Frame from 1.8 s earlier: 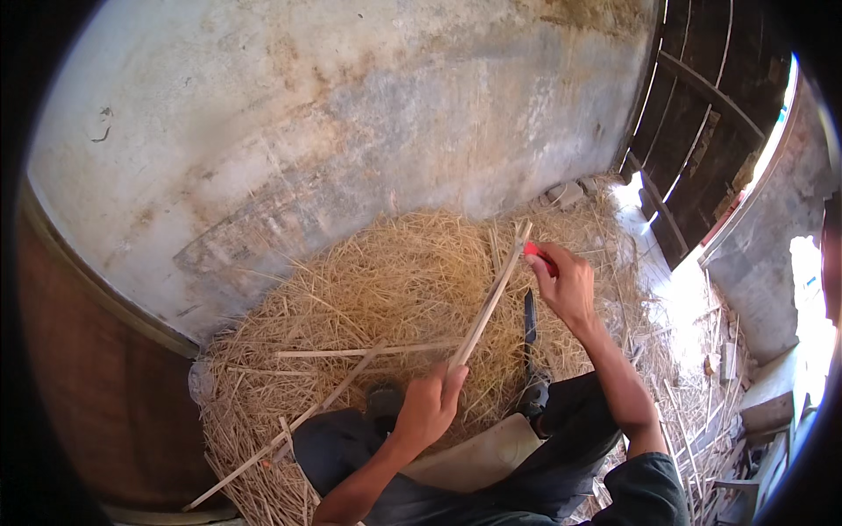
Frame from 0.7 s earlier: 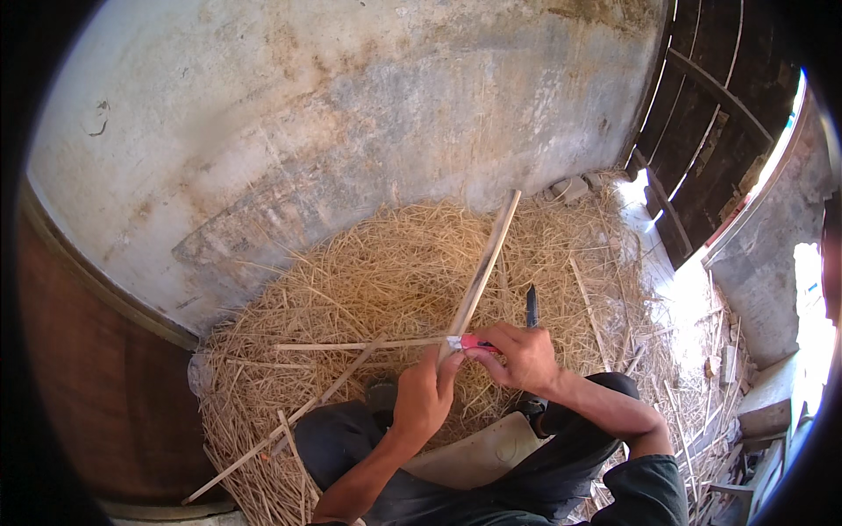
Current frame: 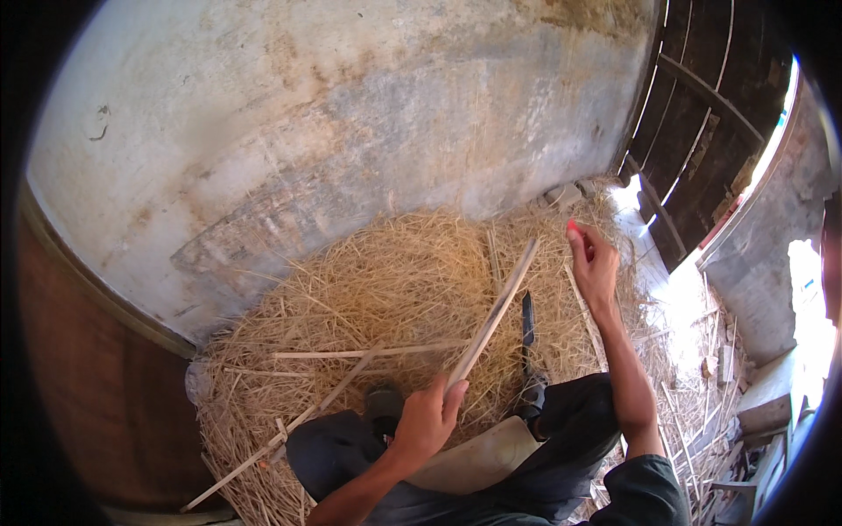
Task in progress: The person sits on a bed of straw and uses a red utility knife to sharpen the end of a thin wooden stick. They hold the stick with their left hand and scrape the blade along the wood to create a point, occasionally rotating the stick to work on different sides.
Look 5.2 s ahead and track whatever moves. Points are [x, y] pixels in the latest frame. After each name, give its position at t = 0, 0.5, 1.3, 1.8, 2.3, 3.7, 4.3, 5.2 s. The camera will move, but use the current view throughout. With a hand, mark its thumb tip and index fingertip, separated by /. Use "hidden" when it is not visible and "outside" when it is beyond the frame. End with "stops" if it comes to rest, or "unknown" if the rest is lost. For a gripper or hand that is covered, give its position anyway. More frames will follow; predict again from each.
split wooden stick: [476, 347] [464, 323] [484, 348] [464, 323] [464, 330] [494, 345] [473, 321] [473, 339]
red utility knife: [578, 234] [479, 346] [575, 229] [479, 345] [492, 326] [549, 286] [510, 318] [565, 255]
left hand: [464, 384]/[448, 393] [453, 362]/[453, 378] [464, 384]/[457, 404] [459, 365]/[451, 373] [460, 369]/[445, 381] [461, 362]/[473, 398] [468, 361]/[469, 363] [461, 377]/[455, 390]
right hand: [568, 233]/[566, 231] [474, 356]/[475, 341] [567, 231]/[565, 225] [475, 356]/[478, 341] [486, 333]/[487, 322] [527, 295]/[515, 284] [501, 327]/[502, 307] [554, 254]/[554, 248]

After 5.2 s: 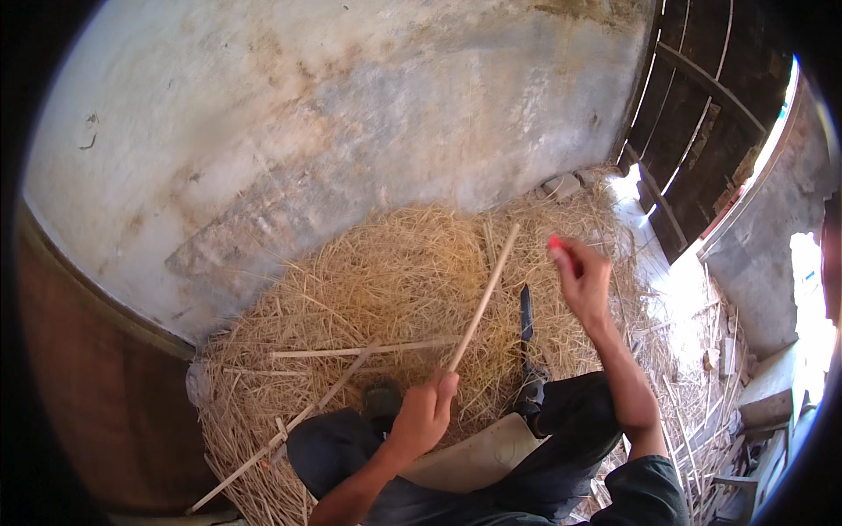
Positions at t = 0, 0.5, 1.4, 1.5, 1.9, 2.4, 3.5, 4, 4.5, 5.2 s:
red utility knife: [562, 251] [469, 351] [541, 260] [512, 296] [466, 352] [550, 241] [475, 337] [523, 267] [474, 340] [486, 319]
left hand: [454, 379]/[449, 391] [452, 366]/[447, 374] [449, 383]/[446, 391] [445, 376]/[444, 386] [453, 368]/[440, 371] [460, 387]/[444, 395] [447, 365]/[454, 387] [450, 375]/[450, 398] [443, 368]/[446, 390] [450, 370]/[445, 379]
right hand: [550, 251]/[550, 244] [466, 360]/[465, 344] [529, 261]/[532, 252] [501, 302]/[503, 289] [461, 363]/[464, 346] [543, 243]/[547, 235] [472, 349]/[474, 331] [518, 267]/[518, 257] [468, 353]/[473, 337] [484, 317]/[489, 302]

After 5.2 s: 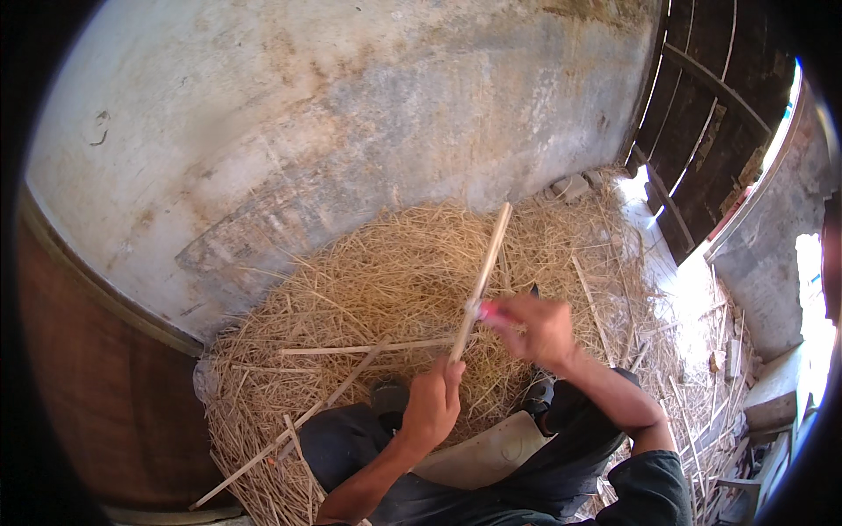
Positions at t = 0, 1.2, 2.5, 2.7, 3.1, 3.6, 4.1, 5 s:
split wooden stick: [466, 329] [498, 341] [468, 329] [468, 331] [470, 351] [464, 333] stops
red utility knife: [496, 314] [555, 281] [493, 329] [502, 312] [586, 221] [483, 334] [508, 309] [478, 346]
left hand: [461, 365]/[455, 375] [484, 363]/[500, 376] [464, 357]/[464, 370] [462, 362]/[462, 374] [461, 379]/[461, 392] [462, 365]/[458, 369] [458, 370]/[458, 380] [458, 366]/[456, 370]
right hand: [494, 313]/[499, 298] [530, 282]/[527, 289] [490, 340]/[492, 323] [499, 319]/[500, 305] [578, 222]/[579, 219] [479, 346]/[480, 328] [500, 317]/[502, 304] [475, 355]/[476, 339]

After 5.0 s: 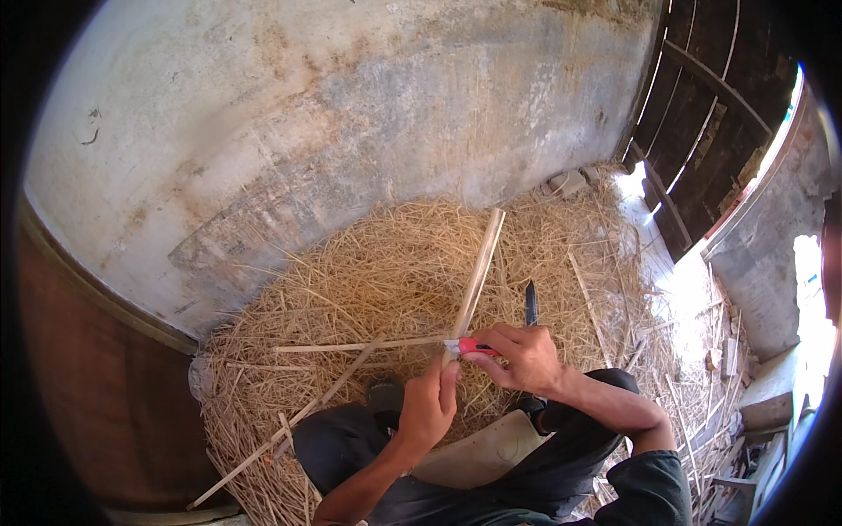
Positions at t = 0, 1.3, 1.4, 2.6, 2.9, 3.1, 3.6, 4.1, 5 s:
split wooden stick: [458, 334] [463, 349] [459, 351] [450, 344] [452, 354] [471, 363] [451, 350] [480, 347] [466, 336]
red utility knife: [475, 347] [581, 228] [573, 236] [478, 337] [505, 292] [560, 225] [503, 315] [534, 293] [494, 331]
left hand: [454, 367]/[453, 371] [458, 380]/[455, 389] [455, 378]/[453, 389] [446, 366]/[452, 389] [447, 377]/[450, 398] [455, 390]/[456, 407] [444, 370]/[448, 398] [470, 368]/[476, 387] [461, 358]/[461, 379]
right hand: [472, 356]/[473, 340] [575, 225]/[573, 222] [567, 235]/[564, 231] [475, 345]/[476, 330] [500, 298]/[504, 286] [544, 237]/[544, 231] [493, 324]/[497, 306] [505, 304]/[495, 290] [490, 343]/[491, 323]

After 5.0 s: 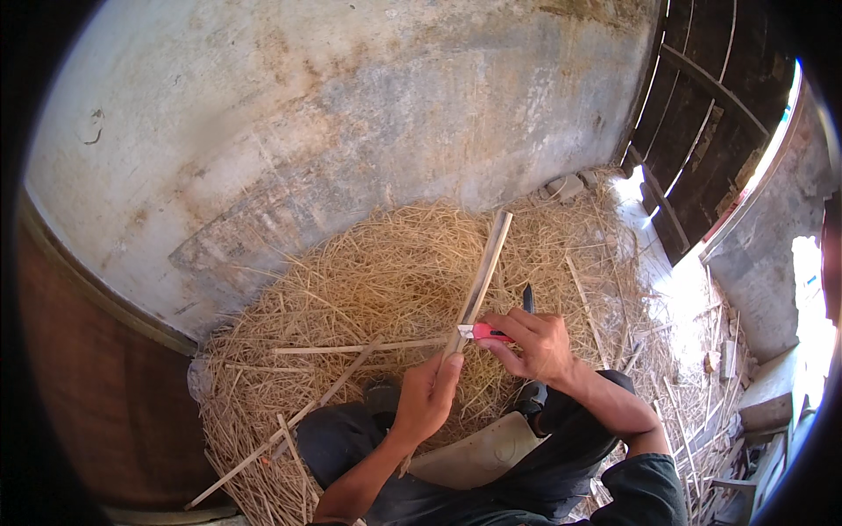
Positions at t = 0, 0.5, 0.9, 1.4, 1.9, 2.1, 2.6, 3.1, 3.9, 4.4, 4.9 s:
split wooden stick: [460, 337] [469, 352] [454, 340] [456, 340] [452, 344] [450, 341] [466, 358] [440, 340] [379, 320] [346, 302] [348, 235]
red utility knife: [488, 331] [557, 245] [495, 329] [501, 312] [486, 332] [474, 342] [546, 250] [522, 315] [541, 283] [519, 328] [485, 343]
left hand: [456, 358]/[456, 379] [461, 374]/[458, 392] [448, 368]/[452, 376] [452, 371]/[452, 378] [447, 374]/[447, 376] [448, 370]/[447, 369] [457, 385]/[454, 391] [442, 359]/[448, 375] [374, 317]/[389, 309] [382, 323]/[363, 288] [448, 346]/[446, 320]
right hand: [484, 343]/[486, 324] [545, 249]/[547, 239] [489, 336]/[491, 318] [494, 314]/[496, 299] [482, 339]/[483, 322] [469, 353]/[470, 335] [538, 254]/[539, 246] [518, 321]/[520, 307] [521, 292]/[523, 283] [501, 354]/[496, 337] [467, 356]/[459, 344]

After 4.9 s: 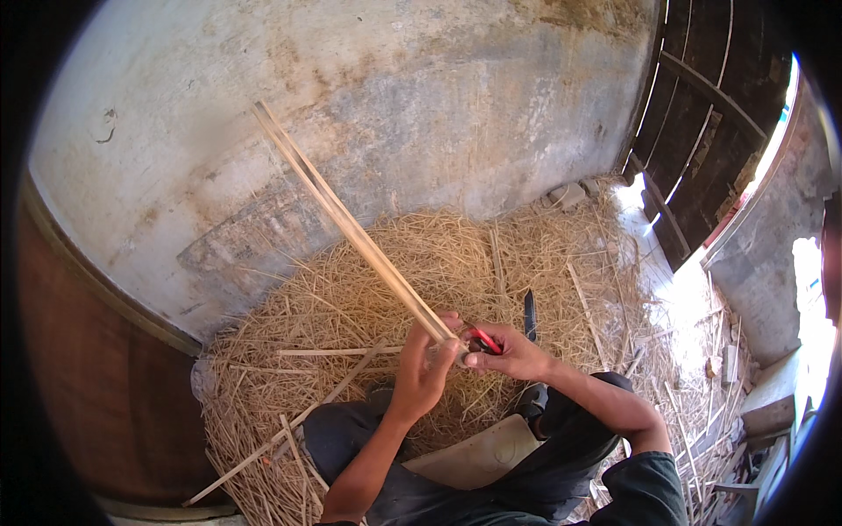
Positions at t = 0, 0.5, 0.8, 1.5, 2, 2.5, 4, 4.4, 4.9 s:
split wooden stick: [355, 237] [442, 204] [490, 236] [500, 236] [485, 235] [498, 235] [506, 265] [501, 256] [500, 244]
red utility knife: [485, 342] [508, 307] [513, 324] [499, 319] [467, 352] [471, 346] [528, 268] [551, 267] [472, 348]
left hand: [449, 344]/[448, 319] [444, 352]/[461, 340] [460, 363]/[486, 356] [489, 370]/[470, 351] [467, 353]/[458, 352] [456, 348]/[452, 351] [463, 364]/[449, 373] [449, 357]/[444, 359] [465, 357]/[447, 350]
right hand: [467, 354]/[460, 342] [503, 314]/[500, 297] [487, 335]/[483, 309] [487, 332]/[493, 312] [467, 363]/[468, 343] [471, 357]/[473, 337] [527, 270]/[529, 265] [542, 268]/[544, 264] [469, 359]/[469, 343]

